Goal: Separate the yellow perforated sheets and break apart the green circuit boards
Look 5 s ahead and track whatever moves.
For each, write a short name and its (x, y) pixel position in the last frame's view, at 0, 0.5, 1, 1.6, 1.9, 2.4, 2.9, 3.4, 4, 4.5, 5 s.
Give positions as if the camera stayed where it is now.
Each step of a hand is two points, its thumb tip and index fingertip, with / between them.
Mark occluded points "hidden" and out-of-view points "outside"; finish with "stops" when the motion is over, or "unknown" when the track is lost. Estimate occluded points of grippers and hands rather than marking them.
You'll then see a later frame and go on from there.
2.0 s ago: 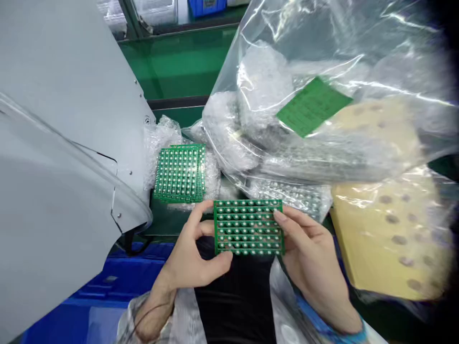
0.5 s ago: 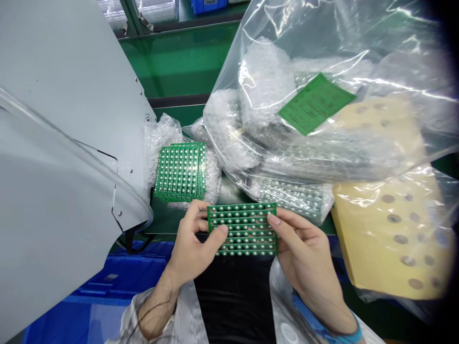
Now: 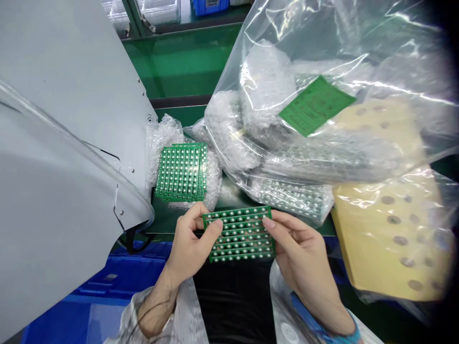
green circuit board panel: (239, 234) (239, 240) (243, 231) (243, 232) (245, 230) (242, 234) (240, 231) (235, 223) (235, 227) (233, 231) (241, 238)
left hand: (219, 219)/(205, 229) (212, 214)/(212, 227) (233, 212)/(234, 227) (226, 211)/(229, 224) (233, 207)/(233, 219) (227, 211)/(226, 224) (230, 210)/(229, 223) (228, 209)/(224, 218) (229, 208)/(229, 215) (230, 211)/(230, 216) (239, 217)/(229, 215)
right hand: (264, 220)/(264, 213) (261, 225)/(258, 218) (242, 217)/(235, 222) (245, 212)/(236, 224) (241, 206)/(243, 220) (240, 213)/(239, 228) (240, 213)/(238, 228) (235, 215)/(231, 217) (232, 217)/(235, 229) (230, 221)/(245, 239) (239, 226)/(254, 242)

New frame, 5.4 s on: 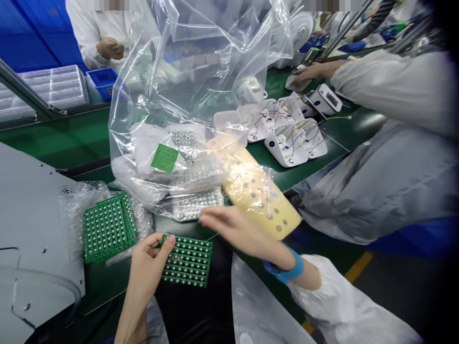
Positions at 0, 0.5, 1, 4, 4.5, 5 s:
green circuit board panel: (186, 261) (203, 261) (230, 284) hidden outside outside
small clear plastic bag: (255, 194) (259, 197) (282, 206) hidden (264, 309) (248, 294)
narrow green circuit board strips: hidden (245, 206) (258, 219) hidden hidden (201, 287)
left hand: (178, 235)/(175, 244) (192, 227)/(188, 239) (246, 222)/(247, 232) unknown
right hand: (204, 217)/(202, 225) (288, 180)/(289, 178) (307, 193)/(300, 200) unknown

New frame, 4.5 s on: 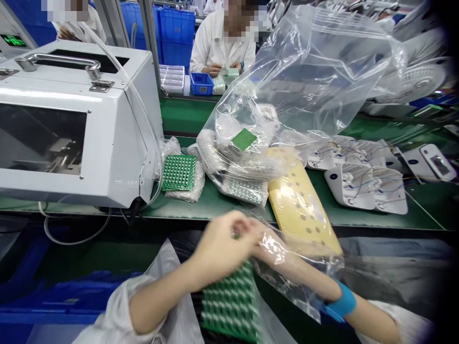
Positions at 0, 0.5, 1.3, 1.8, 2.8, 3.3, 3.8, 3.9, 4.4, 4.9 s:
green circuit board panel: (231, 301) (182, 265) (181, 250) (184, 250) (308, 209) (301, 187) (223, 217) (220, 214) (216, 217) (218, 209)
small clear plastic bag: (294, 268) (275, 264) (256, 230) (253, 230) (325, 189) (313, 171) (305, 185) stops
narrow green circuit board strips: hidden (233, 240) (222, 220) (218, 217) hidden hidden hidden (307, 233) (258, 215) (254, 213)
left hand: (263, 230)/(256, 236) (225, 241)/(231, 241) (214, 223)/(217, 214) (215, 221)/(215, 210) (310, 178)/(309, 164) (324, 178)/(332, 160) (244, 201)/(233, 204) (240, 205)/(231, 202) (234, 207)/(226, 205) (227, 226)/(226, 207)
right hand: (235, 251)/(229, 233) (232, 246)/(227, 238) (230, 218)/(225, 210) (220, 212)/(221, 208) unknown

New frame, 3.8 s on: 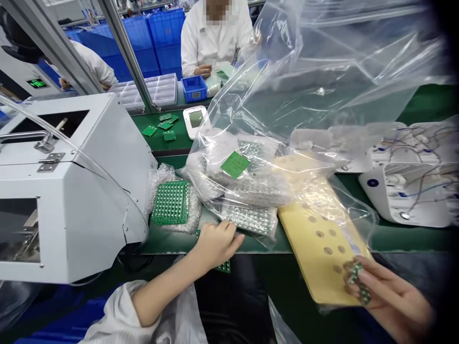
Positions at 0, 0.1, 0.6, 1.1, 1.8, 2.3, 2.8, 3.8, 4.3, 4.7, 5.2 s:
green circuit board panel: (219, 258) (216, 253) (214, 256) (216, 245) (213, 230) stops
narrow green circuit board strips: hidden (329, 281) (260, 250) (256, 246) (220, 239) (221, 246) (220, 248) (222, 249) (222, 249) (222, 248) (221, 245)
left hand: (243, 237)/(232, 237) (240, 240)/(231, 235) (234, 240)/(225, 236) (227, 265)/(225, 239) (231, 247)/(225, 235) (225, 262)/(220, 239) (220, 266)/(219, 240) (220, 270)/(222, 242) (220, 269)/(222, 242) (220, 268)/(222, 240) (220, 262)/(220, 237)

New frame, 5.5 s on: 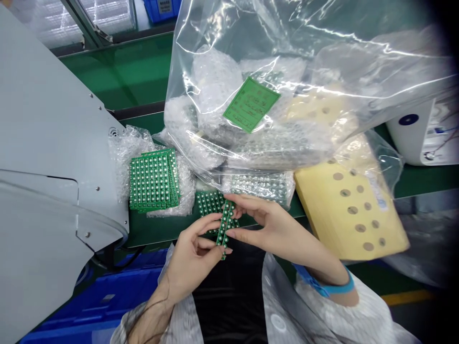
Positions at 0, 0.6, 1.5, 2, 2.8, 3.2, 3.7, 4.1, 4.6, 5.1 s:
narrow green circuit board strips: (225, 226) (226, 228) (221, 232) (211, 230) (199, 236) (199, 236) (198, 240) stops
left hand: (228, 248)/(222, 215) (226, 253)/(225, 214) (224, 249)/(216, 211) (206, 224)/(203, 208) (208, 228)/(211, 227) (208, 227)/(211, 225) (206, 226)/(211, 225) (206, 226)/(211, 225) (204, 224)/(209, 222) (203, 223)/(211, 222)
right hand: (226, 229)/(219, 195) (223, 236)/(217, 194) (224, 236)/(213, 205) (220, 228)/(217, 212) (197, 211)/(197, 204) (197, 211)/(197, 205) (197, 213)/(196, 208) stops

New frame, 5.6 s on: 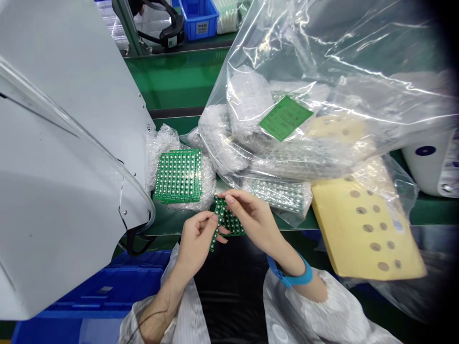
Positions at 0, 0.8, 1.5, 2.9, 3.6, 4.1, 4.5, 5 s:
narrow green circuit board strips: (217, 225) (211, 221) (208, 221) (202, 219) (183, 170) (184, 173) (182, 172) (178, 176)
left hand: (221, 214)/(224, 222) (214, 210)/(216, 220) (208, 211)/(212, 220) (206, 204)/(210, 215) (167, 159)/(175, 165) (171, 160)/(173, 158) (170, 162)/(172, 160) (192, 192)/(168, 175)
right hand: (225, 201)/(219, 198) (221, 199)/(220, 198) (221, 199)/(222, 200) (222, 191)/(214, 190) (188, 153)/(192, 165) (185, 158)/(184, 168) stops

